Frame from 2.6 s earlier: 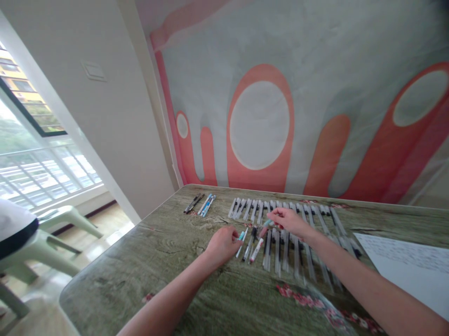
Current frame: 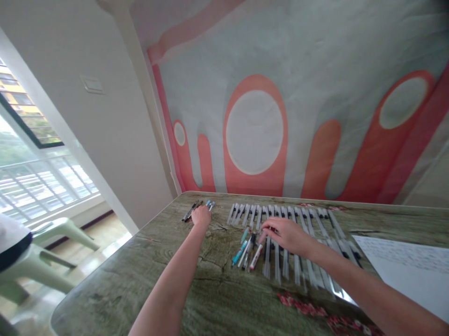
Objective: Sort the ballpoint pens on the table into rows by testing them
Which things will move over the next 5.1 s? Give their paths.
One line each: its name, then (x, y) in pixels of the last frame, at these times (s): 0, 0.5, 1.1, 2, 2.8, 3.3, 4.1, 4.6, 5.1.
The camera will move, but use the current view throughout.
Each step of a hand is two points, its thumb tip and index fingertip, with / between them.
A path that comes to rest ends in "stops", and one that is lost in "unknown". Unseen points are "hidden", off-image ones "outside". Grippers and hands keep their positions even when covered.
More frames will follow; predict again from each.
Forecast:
pale blue and white pen: (210, 207) (237, 209) (242, 232) (243, 234) (229, 226) (234, 230) (242, 233) stops
left hand: (211, 212)/(208, 214) (232, 216)/(231, 218) (249, 227)/(251, 235) (249, 230)/(247, 244) (238, 230)/(237, 230) (241, 233)/(239, 235) (248, 232)/(250, 239) stops
right hand: (267, 231)/(264, 234) (266, 218)/(264, 216) (250, 222)/(247, 221) (253, 221)/(254, 226) (253, 221)/(253, 222) (253, 224)/(252, 226) (249, 223)/(253, 230) (249, 225)/(250, 222) (250, 223)/(251, 223)

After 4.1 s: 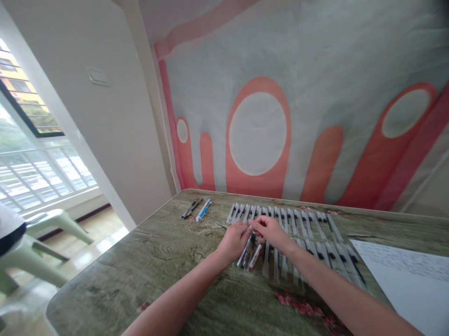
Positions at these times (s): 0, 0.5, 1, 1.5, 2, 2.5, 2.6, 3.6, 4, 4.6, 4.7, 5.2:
pale blue and white pen: (247, 231) (248, 230) (248, 232) (249, 234) (247, 232) (248, 232) (248, 232) (247, 229) (244, 229) (238, 235) (237, 239) (231, 232)
left hand: (250, 231)/(252, 238) (249, 231)/(250, 237) (250, 233)/(253, 238) (251, 236)/(252, 241) (249, 234)/(250, 239) (250, 234)/(252, 238) (250, 234)/(252, 238) (248, 231)/(251, 235) (249, 230)/(250, 237) (248, 228)/(250, 235) (251, 232)/(252, 237) (234, 232)/(233, 238)
right hand: (251, 222)/(255, 229) (252, 223)/(252, 222) (253, 222)/(253, 222) (253, 221)/(254, 224) (251, 227)/(251, 224) (251, 227)/(251, 225) (252, 228)/(251, 224) (252, 226)/(252, 227) (264, 212)/(263, 214) (256, 218)/(257, 221) (255, 219)/(254, 224) (258, 216)/(259, 221)

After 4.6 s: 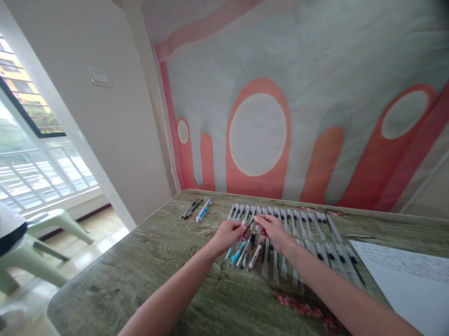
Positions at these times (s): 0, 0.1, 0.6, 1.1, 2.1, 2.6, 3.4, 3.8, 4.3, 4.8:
pale blue and white pen: (237, 235) (237, 239) (231, 232) (231, 240) (233, 246) (233, 247) (234, 246) (225, 246) stops
bright blue pen: (203, 211) (203, 211) (203, 211) (203, 211) (203, 211) (203, 211) (203, 211) (203, 211) (204, 206) (219, 206)
left hand: (248, 228)/(250, 235) (251, 232)/(251, 237) (234, 232)/(232, 238) (237, 232)/(233, 237) (238, 235)/(243, 232) (240, 233)/(244, 229) (236, 232)/(238, 232) (231, 232)/(231, 234) (206, 208)/(206, 209) (223, 210)/(223, 209)
right hand: (256, 218)/(257, 222) (254, 219)/(254, 224) (258, 217)/(258, 221) (257, 217)/(258, 223) (246, 238)/(246, 240) (250, 230)/(247, 229) (251, 230)/(247, 230) (249, 231)/(245, 232) (254, 235)/(250, 235) (261, 235)/(258, 234)

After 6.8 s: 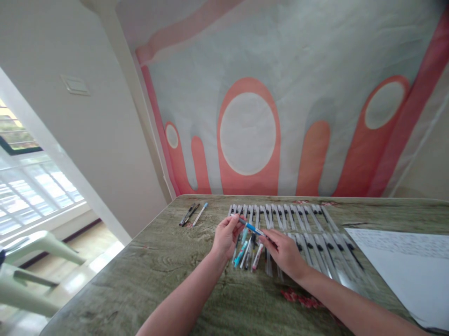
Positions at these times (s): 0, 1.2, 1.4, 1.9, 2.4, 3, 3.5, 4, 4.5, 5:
left hand: (237, 217)/(239, 218) (244, 222)/(243, 226) (245, 222)/(246, 218) (245, 223)/(243, 226) (247, 223)/(247, 220) (238, 217)/(237, 219) (230, 213)/(233, 216) (230, 218)/(232, 216) (245, 226)/(245, 224) (239, 218)/(240, 221)

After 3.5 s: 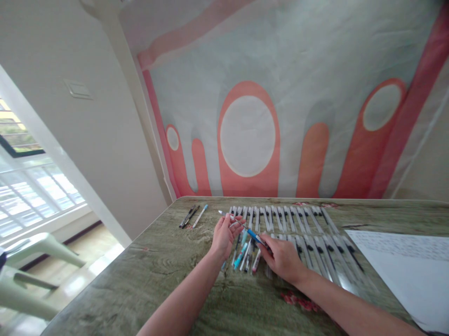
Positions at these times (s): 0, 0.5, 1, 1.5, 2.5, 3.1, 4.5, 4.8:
left hand: (229, 215)/(233, 218) (230, 220)/(231, 218) (245, 228)/(245, 226) (239, 220)/(239, 223) (240, 222)/(241, 226) (252, 231)/(253, 235) (226, 230)/(224, 237) (221, 228)/(220, 230)
right hand: (262, 245)/(258, 238) (263, 244)/(260, 237) (264, 243)/(261, 238) (263, 246)/(259, 239) (260, 246)/(260, 245) (259, 247)/(260, 250) (260, 247)/(259, 245) (259, 248)/(259, 244)

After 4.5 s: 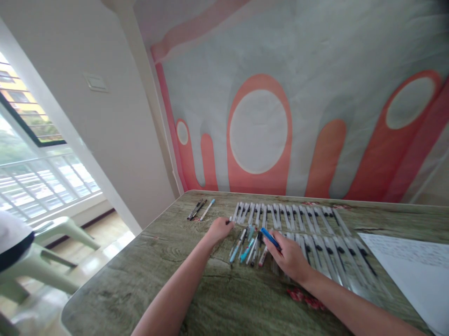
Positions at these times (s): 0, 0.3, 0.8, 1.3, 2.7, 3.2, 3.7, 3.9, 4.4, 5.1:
bright blue pen: (270, 238) (269, 238) (269, 239) (268, 238) (233, 225) (224, 245) stops
left hand: (233, 224)/(231, 230) (229, 221)/(227, 223) (236, 227)/(233, 231) (238, 230)/(235, 232) (237, 223)/(233, 229) (227, 240)/(224, 245) (230, 233)/(227, 237) (219, 218)/(218, 213) (210, 217)/(211, 212) (210, 220)/(210, 220)
right hand: (269, 242)/(267, 240) (267, 242)/(267, 239) (267, 243)/(267, 238) (268, 244)/(267, 239) (261, 253)/(256, 259) (260, 260)/(254, 265) (258, 267)/(254, 272) (257, 272)/(253, 276) (258, 270)/(254, 274) (261, 271)/(258, 276)

